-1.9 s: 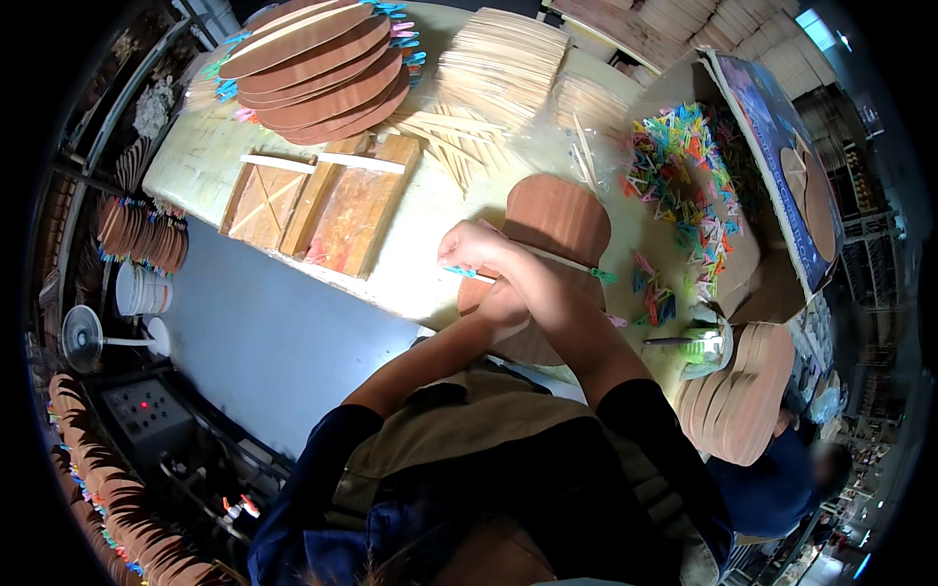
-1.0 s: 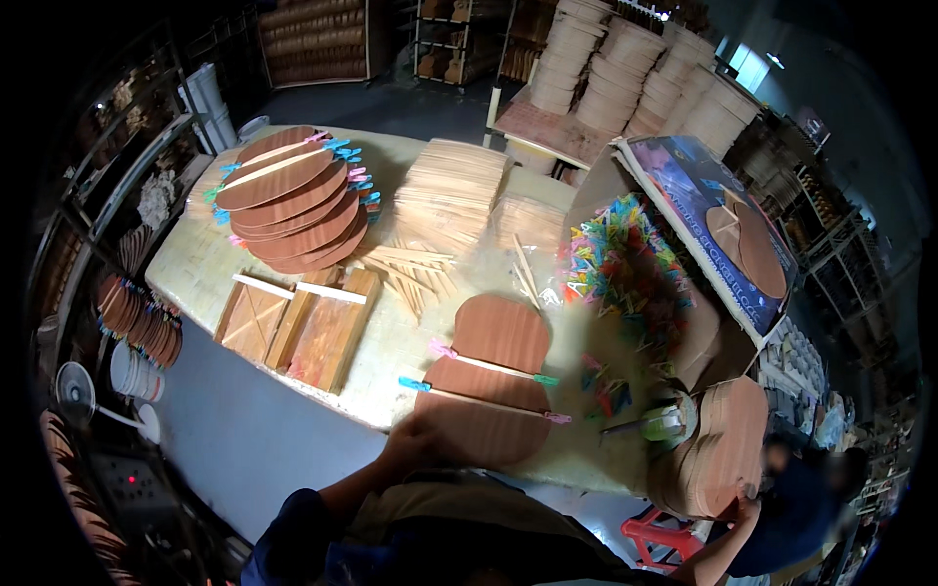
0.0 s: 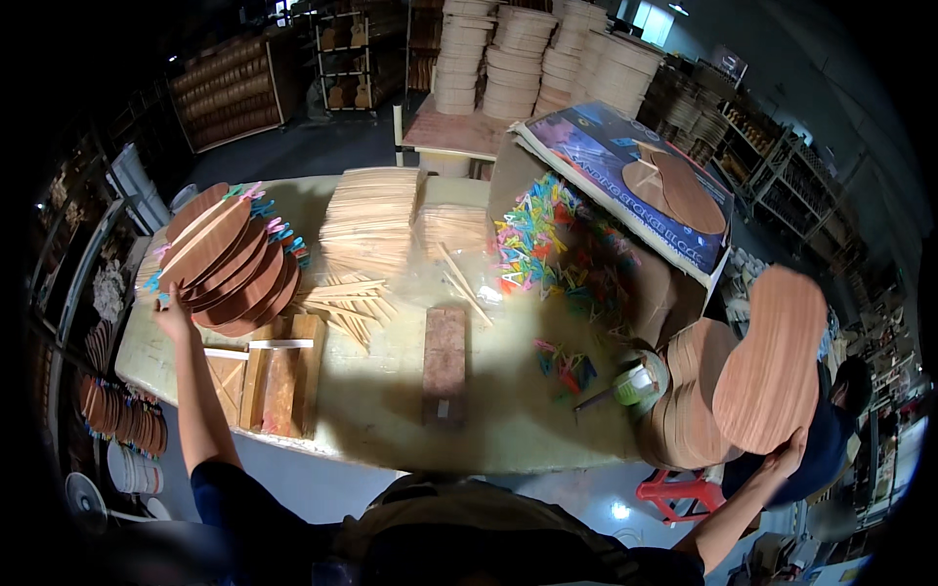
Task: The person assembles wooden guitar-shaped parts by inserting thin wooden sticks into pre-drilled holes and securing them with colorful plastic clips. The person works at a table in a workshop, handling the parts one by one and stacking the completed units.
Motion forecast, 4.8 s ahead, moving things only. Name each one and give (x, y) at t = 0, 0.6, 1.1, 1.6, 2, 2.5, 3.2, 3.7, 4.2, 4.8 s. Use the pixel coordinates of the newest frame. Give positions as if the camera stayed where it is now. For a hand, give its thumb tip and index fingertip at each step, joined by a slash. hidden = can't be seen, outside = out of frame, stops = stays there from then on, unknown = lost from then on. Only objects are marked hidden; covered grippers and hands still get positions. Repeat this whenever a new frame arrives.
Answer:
guitar-shaped wooden panel: (771, 363) (451, 391) stops
thin wooden stick: (281, 344) (281, 344) (281, 344) (284, 342) (278, 338) (440, 375) (443, 376) (442, 376) (439, 377) hidden
blue plastic clip: hidden hidden hidden hidden hidden (513, 373) (493, 374) stops
left hand: (171, 282)/(168, 287) (401, 413)/(395, 399) (290, 360)/(288, 360) (273, 342)/(276, 350) (282, 343)/(284, 339) (446, 376)/(448, 374) (450, 376)/(451, 377) (456, 376)/(455, 375) (455, 379)/(456, 374) (460, 373)/(461, 368)
right hand: (802, 428)/(801, 419) (516, 429)/(516, 423) (536, 371)/(543, 365) (530, 373)/(533, 371) (528, 368)/(542, 349) (528, 367)/(526, 366) (545, 349)/(546, 339) (472, 318)/(463, 311) (457, 338)/(470, 330) (422, 315)/(414, 318)

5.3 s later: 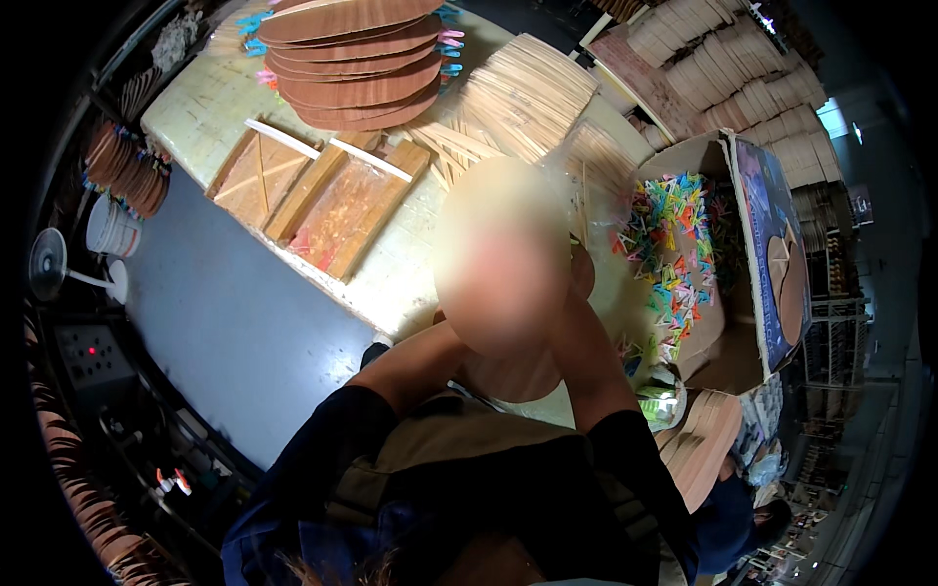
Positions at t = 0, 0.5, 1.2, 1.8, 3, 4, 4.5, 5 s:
guitar-shaped wooden panel: (519, 355) (519, 355) (519, 355) (519, 355) (519, 355) (519, 355) (548, 325) (527, 141)
guitar-shaped wooden panel: hidden hidden hidden hidden hidden (705, 451) (693, 447) (690, 439)
thin wooden stick: hidden (530, 296) (530, 296) (530, 296) (530, 296) (530, 296) (524, 291) (515, 118)
thin wooden stick: (283, 139) (283, 139) (289, 143) (504, 321) (502, 330) (501, 330) (496, 328) (497, 142)
blue plastic clip: (578, 324) (578, 324) (578, 324) (578, 324) (578, 324) (578, 324) (574, 320) (563, 143)
pink plastic clip: hidden hidden (481, 263) (481, 263) (481, 263) (481, 263) (474, 257) (462, 89)
lime green plastic clip: hidden (629, 312) (623, 374) (590, 368) (573, 369) (573, 369) (569, 370) (561, 177)
teal plastic clip: hidden hidden hidden hidden (602, 328) (438, 294) (430, 287) (433, 113)
left hand: (544, 299)/(548, 294) (510, 249)/(516, 241) (283, 143)/(285, 151) (478, 315)/(476, 315) (505, 333)/(506, 331) (496, 336)/(502, 329) (438, 346)/(444, 339) (468, 163)/(423, 133)
right hand: (522, 226)/(514, 220) (620, 313)/(632, 301) (622, 382)/(632, 369) (587, 377)/(586, 370) (595, 322)/(608, 316) (693, 355)/(712, 349) (691, 482)/(685, 499) (686, 480)/(693, 491)

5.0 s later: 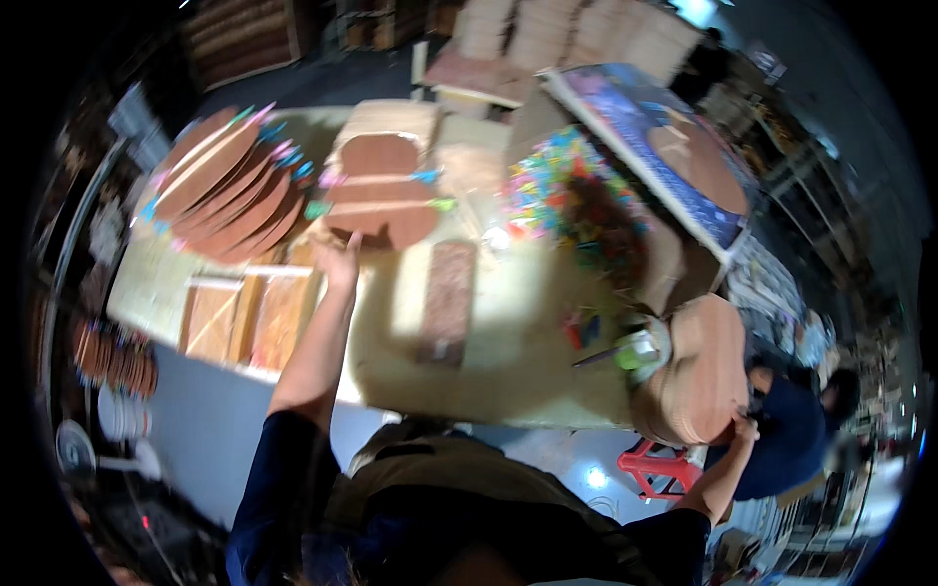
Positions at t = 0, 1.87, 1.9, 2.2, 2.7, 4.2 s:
guitar-shaped wooden panel: (709, 368) (449, 330) stops
thin wooden stick: (286, 265) (286, 265) (286, 265) (289, 266) (289, 270) (447, 313)
left hand: (355, 234)/(312, 229) (356, 302)/(349, 297) (338, 293)/(332, 290) (277, 268)/(281, 269) (279, 269)/(280, 271) (456, 315)/(457, 316)
right hand: (728, 407)/(743, 414) (560, 331)/(569, 321) (560, 330)/(569, 322) (557, 322)/(568, 322) (555, 322)/(565, 324) (564, 309)/(581, 304)

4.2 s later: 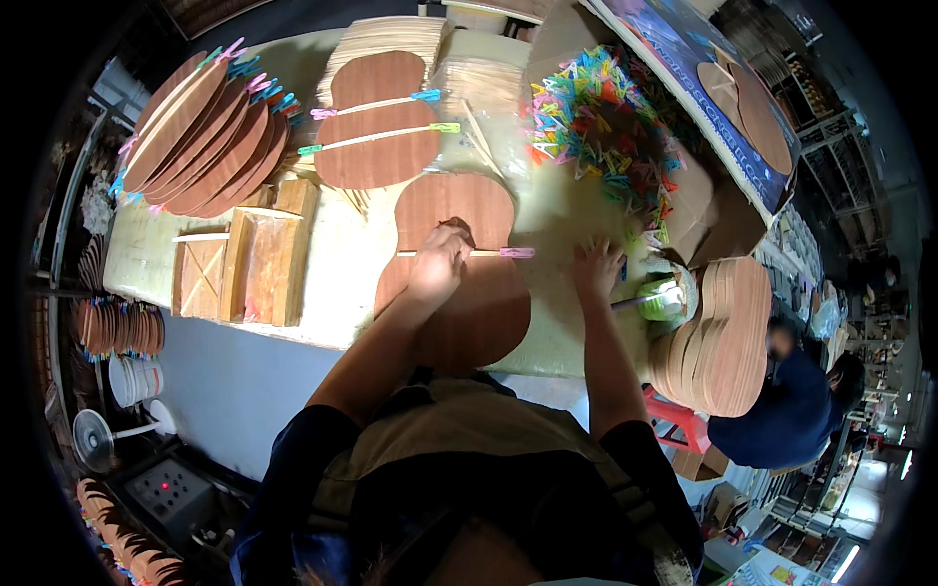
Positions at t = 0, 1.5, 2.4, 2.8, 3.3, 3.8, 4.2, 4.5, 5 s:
thin wooden stick: (202, 236) (202, 236) (202, 236) (202, 236) (224, 232) (195, 257) (445, 300) stops
orange plastic clip: hidden hidden (538, 167) (549, 190) (562, 222) (576, 258) (548, 305) (536, 306) (537, 304)
left hand: (462, 253)/(464, 255) (467, 256)/(470, 243) (462, 261)/(464, 258) (361, 227)/(360, 215) (215, 230)/(223, 237) (197, 261)/(198, 257) (447, 303)/(445, 300) stops
right hand: (584, 245)/(602, 240) (381, 232)/(378, 227) (533, 173)/(537, 156) (550, 248)/(556, 234) (559, 268)/(559, 249) (571, 260)/(575, 254) (553, 302)/(554, 304) (544, 304)/(545, 311) (569, 264)/(578, 270)

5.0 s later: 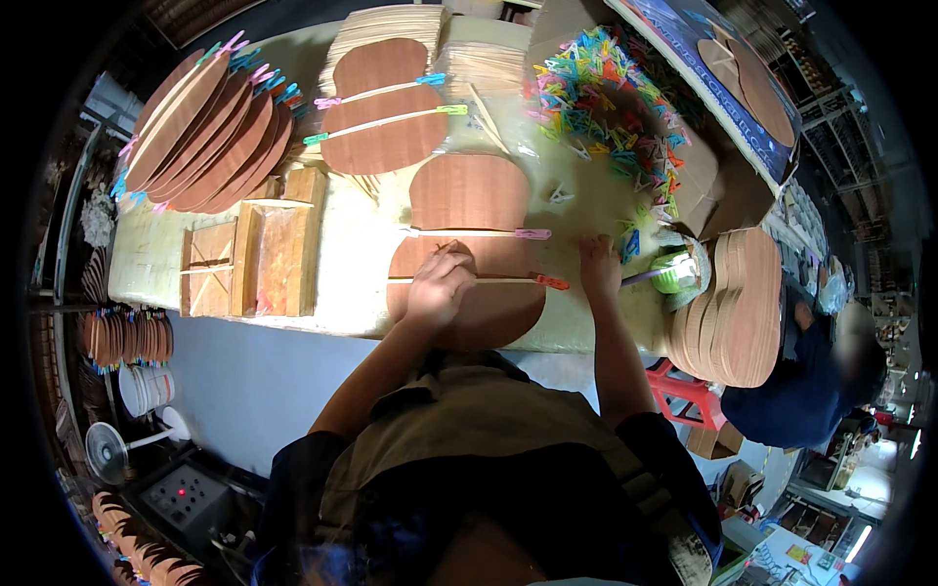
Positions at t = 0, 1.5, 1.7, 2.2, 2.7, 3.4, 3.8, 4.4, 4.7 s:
guitar-shaped wooden panel: (467, 252) (466, 252) (460, 256) (386, 99) (384, 110) stops
guitar-shaped wooden panel: hidden (748, 301) (743, 299) (746, 300) (738, 306) (656, 250) (464, 255) stops
thin wooden stick: (467, 233) (468, 232) (461, 236) (379, 84) (382, 93) stops
thin wooden stick: (465, 280) (465, 280) (459, 285) (388, 111) (387, 124) stops
pink plastic clip: (533, 234) (532, 233) (526, 237) (436, 70) (436, 80) stops
white plastic clip: (407, 231) (408, 231) (401, 234) (321, 98) (326, 106) stops
orange plastic clip: (551, 281) (553, 281) (545, 283) (462, 98) (461, 110) stops
pink plastic clip: hidden (388, 279) (381, 284) (311, 134) (315, 144) stops
left hand: (469, 281)/(467, 281) (408, 313)/(400, 302) (411, 324)/(407, 310) (351, 149)/(303, 154) (688, 357)/(724, 340) (603, 273)/(595, 235) (404, 276)/(401, 258) (276, 201)/(278, 205) (271, 213)/(272, 210)
right hand: (581, 239)/(590, 246) (758, 330)/(778, 352) (761, 329)/(778, 348) (762, 334)/(772, 346) (754, 330)/(775, 352) (712, 326)/(711, 326) (590, 251)/(596, 239) (587, 249)/(593, 246) (583, 246)/(589, 239)

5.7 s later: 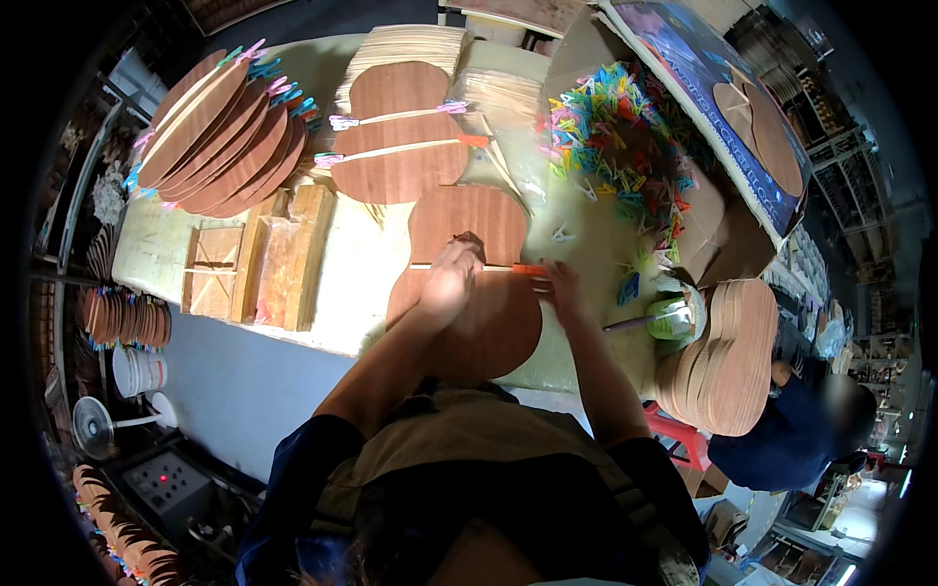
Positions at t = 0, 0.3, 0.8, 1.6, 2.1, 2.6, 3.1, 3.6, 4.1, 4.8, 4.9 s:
thin wooden stick: (211, 271) (211, 271) (211, 271) (211, 271) (209, 275) (179, 278) (458, 314) (463, 311) (457, 313) (435, 310) (437, 309)
white plastic clip: (563, 234) (562, 221) (390, 250) (406, 258) (406, 258) (406, 258) (406, 258) (406, 258) (406, 258) hidden hidden
teal plastic clip: hidden hidden hidden hidden hidden (568, 283) (558, 310) (542, 319) (544, 319) hidden hidden
dark blue plastic clip: hidden hidden hidden hidden hidden (572, 253) (572, 253) (572, 253) (566, 247) (388, 277) (380, 295)
left hand: (475, 265)/(475, 267) (476, 264)/(476, 266) (479, 267)/(485, 255) (473, 265)/(474, 264) (212, 280)/(208, 287) (193, 278)/(194, 281) (448, 316)/(451, 314) (460, 311)/(463, 311) (463, 312)/(465, 311) (466, 316)/(471, 303) (467, 315)/(473, 300)
right hand: (547, 259)/(541, 261) (548, 218)/(573, 211) (382, 249)/(379, 246) (600, 273)/(622, 264) (582, 287)/(597, 273) (567, 282)/(584, 277) (575, 304)/(572, 303) (559, 319)/(555, 318) (565, 234)/(567, 229) (373, 264)/(370, 264) (359, 287)/(359, 288)

